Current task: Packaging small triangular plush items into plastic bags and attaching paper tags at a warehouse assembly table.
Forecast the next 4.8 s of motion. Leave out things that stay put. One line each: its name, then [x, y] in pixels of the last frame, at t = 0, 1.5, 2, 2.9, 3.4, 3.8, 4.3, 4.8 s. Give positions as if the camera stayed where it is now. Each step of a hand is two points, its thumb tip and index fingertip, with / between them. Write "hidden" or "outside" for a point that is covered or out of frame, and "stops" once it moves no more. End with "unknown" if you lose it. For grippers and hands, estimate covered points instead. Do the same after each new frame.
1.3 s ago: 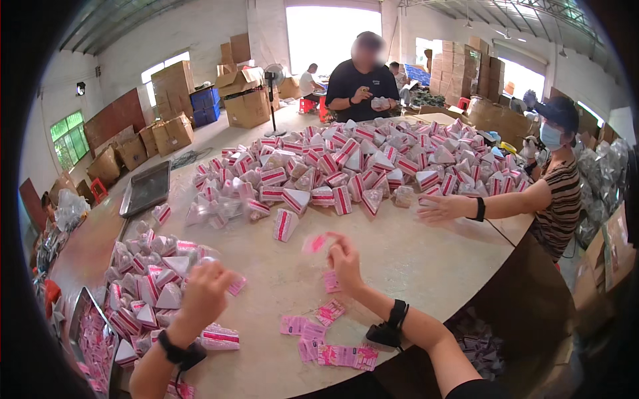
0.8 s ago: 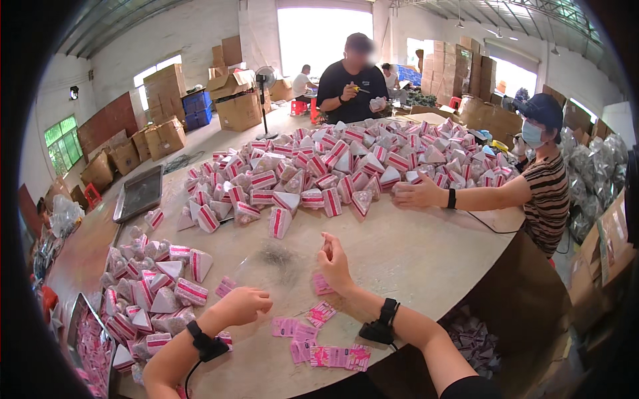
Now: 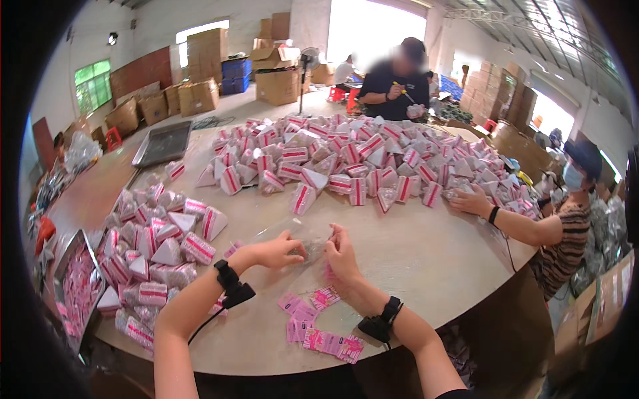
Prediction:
clear plastic bag of metal pins: [298, 245] [274, 255] [260, 250] stops
pink paper tag with string: hidden [329, 235] [320, 242] [299, 258] [282, 275] [292, 291] stops
small pile of pink paper tags: [306, 308] [306, 308] [312, 309] [313, 292] stops
left hand: [300, 261]/[303, 255] [256, 220]/[262, 216] [306, 332]/[309, 327] [283, 292]/[280, 289] [283, 292]/[282, 288] [282, 291]/[281, 285] [279, 293]/[282, 287] [290, 312]/[290, 306]
right hand: [327, 243]/[329, 225] [317, 251]/[315, 229] [326, 252]/[320, 230] [323, 269]/[304, 254] [301, 295]/[280, 285] [303, 281]/[294, 275] [303, 278]/[297, 273] [303, 273]/[301, 272]

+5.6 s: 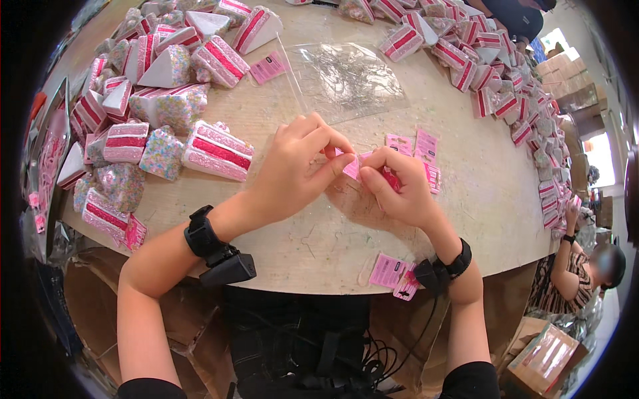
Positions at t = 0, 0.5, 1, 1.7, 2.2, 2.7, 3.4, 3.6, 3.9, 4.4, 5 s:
pink paper tag with string: [349, 166] [347, 158] [354, 160] hidden hidden hidden hidden hidden [377, 187] [395, 192] [386, 205]
sprinkled cake-slice ornament: [219, 151] [219, 151] [219, 151] [219, 151] [219, 151] [219, 151] [219, 151] [219, 151] [219, 151] [297, 156] [336, 186]
left hand: [346, 161]/[344, 151] [348, 171]/[346, 159] [352, 176]/[340, 170] [347, 187]/[360, 177] [353, 186]/[357, 174] [349, 173]/[343, 169] [352, 174]/[345, 176] [347, 178]/[338, 166] [241, 167]/[235, 105] [292, 175]/[282, 128] [339, 210]/[337, 158]
right hand: [363, 173]/[365, 174] [368, 161]/[373, 163] [366, 173]/[356, 156] [377, 195]/[382, 200] [374, 194]/[380, 200] [360, 177]/[365, 169] [370, 173]/[372, 171] [368, 178]/[372, 175] [368, 179]/[376, 176] [373, 183]/[380, 178] [359, 197]/[369, 190]

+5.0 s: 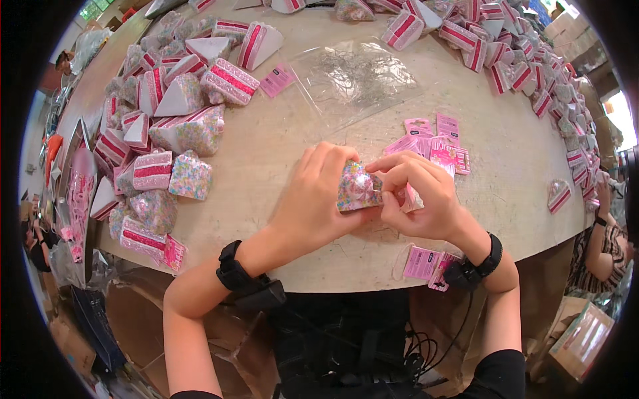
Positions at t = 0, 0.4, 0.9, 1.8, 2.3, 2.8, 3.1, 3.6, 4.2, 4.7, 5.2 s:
pink paper tag with string: [410, 199] [409, 203] [410, 203] [414, 182] [412, 185] [391, 188] [387, 199] [386, 198] [383, 197] [373, 206] [151, 315]
sprinkled cake-slice ornament: [356, 187] [351, 181] [352, 187] [355, 187] [352, 188] [349, 191] [348, 191] [350, 194] [353, 195] [324, 241] [158, 343]
left hand: [367, 208]/[356, 158] [357, 192]/[351, 146] [360, 196]/[350, 153] [353, 197]/[361, 153] [360, 198]/[357, 148] [358, 198]/[352, 149] [359, 199]/[353, 151] [362, 204]/[356, 153] [366, 203]/[363, 154] [336, 238]/[311, 197] [153, 333]/[127, 343]
right hand: [384, 194]/[391, 186] [382, 195]/[390, 188] [383, 194]/[391, 188] [388, 183]/[393, 171] [391, 181]/[392, 171] [397, 176]/[396, 170] [394, 181]/[393, 176] [388, 187]/[390, 178] [387, 186]/[387, 176] [380, 199]/[376, 161] [372, 215]/[361, 155]

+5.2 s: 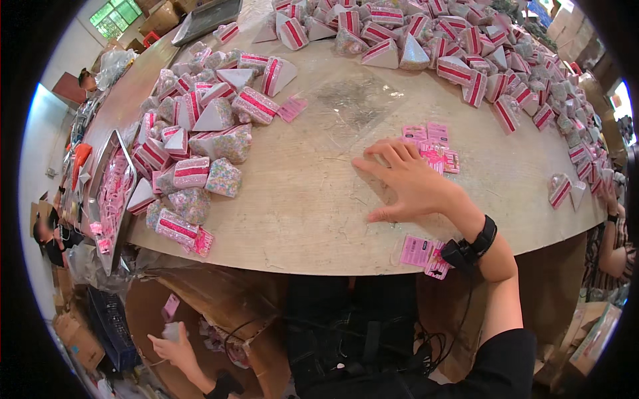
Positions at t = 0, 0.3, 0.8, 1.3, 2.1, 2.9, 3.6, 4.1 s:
pink paper tag with string: [416, 251] [416, 251] [398, 221] [377, 191] [359, 180] [357, 187] stops
pink paper tag with string: [437, 262] [437, 262] [439, 267] [386, 183] [363, 174] [359, 163] [358, 143] [367, 147]
left hand: [169, 323]/[142, 329] [263, 294]/[248, 275] [427, 258]/[437, 238] [375, 184]/[371, 185] [354, 158]/[352, 170] [350, 153]/[350, 158] [348, 161]/[356, 135] [359, 168]/[360, 141]
right hand: [373, 213]/[362, 162] [378, 194]/[366, 170] [392, 158]/[396, 151] [403, 139]/[403, 136] [387, 155]/[381, 147] [381, 160]/[378, 151] [384, 179]/[366, 174] [381, 170]/[368, 157]

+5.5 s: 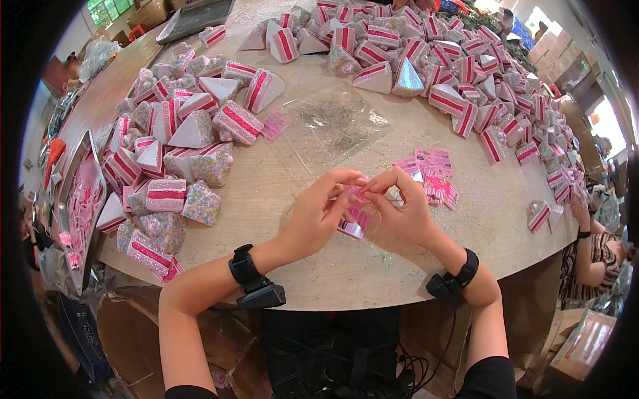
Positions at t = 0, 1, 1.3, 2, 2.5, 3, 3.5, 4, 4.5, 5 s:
sprinkled cake-slice ornament: [202, 203] [202, 203] [202, 203] [202, 203] [202, 203] [202, 203] [202, 203] [216, 203] [301, 188] [332, 246]
pink paper tag with string: [358, 196] [364, 218] [364, 215] [361, 217] [371, 222] [375, 227] [374, 210] [373, 213] [372, 211] [377, 240]
left hand: [349, 193]/[359, 173] [353, 208]/[350, 195] [357, 211]/[359, 194] [359, 210]/[359, 204] [355, 206]/[349, 201] [359, 210]/[353, 204] [311, 214]/[307, 184] [229, 213]/[215, 189] [310, 216]/[293, 192] [337, 269]/[321, 213]
right hand: [369, 196]/[376, 190] [366, 201]/[361, 199] [372, 202]/[370, 203] [376, 210]/[371, 209] [363, 215]/[359, 209] [365, 213]/[360, 213] [375, 199]/[373, 197] [373, 203]/[372, 200] [371, 202]/[369, 200] [355, 241]/[354, 237]

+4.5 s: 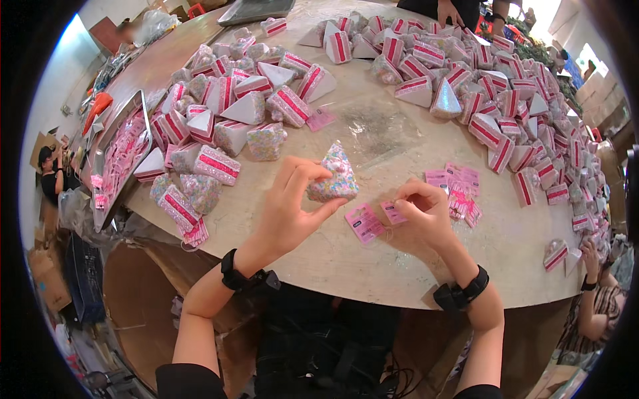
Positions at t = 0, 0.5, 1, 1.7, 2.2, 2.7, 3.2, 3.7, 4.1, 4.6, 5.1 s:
sprinkled cake-slice ornament: [334, 175] [352, 236] [347, 245] [344, 240] [338, 235] [332, 234] [334, 232] [329, 234] [339, 255] [331, 318] [323, 348]
pink paper tag with string: [395, 211] [394, 238] [383, 260] [387, 260] [387, 257] [393, 250] [382, 265] [389, 249] [385, 277] [376, 322] [353, 357]
left hand: [337, 203]/[326, 176] [351, 260]/[348, 201] [350, 273]/[352, 218] [350, 263]/[345, 215] [347, 263]/[349, 223] [338, 257]/[357, 237] [338, 253]/[358, 237] [340, 251]/[353, 238] [347, 274]/[336, 221] [329, 358]/[344, 296] [326, 374]/[328, 329]
right hand: [397, 203]/[395, 201] [374, 236]/[373, 230] [368, 254]/[370, 252] [371, 252]/[374, 252] [370, 252]/[375, 249] [373, 253]/[374, 246] [371, 246]/[372, 249] [369, 253]/[372, 250] [374, 259]/[373, 250] [367, 325]/[368, 320] [354, 349]/[358, 348]

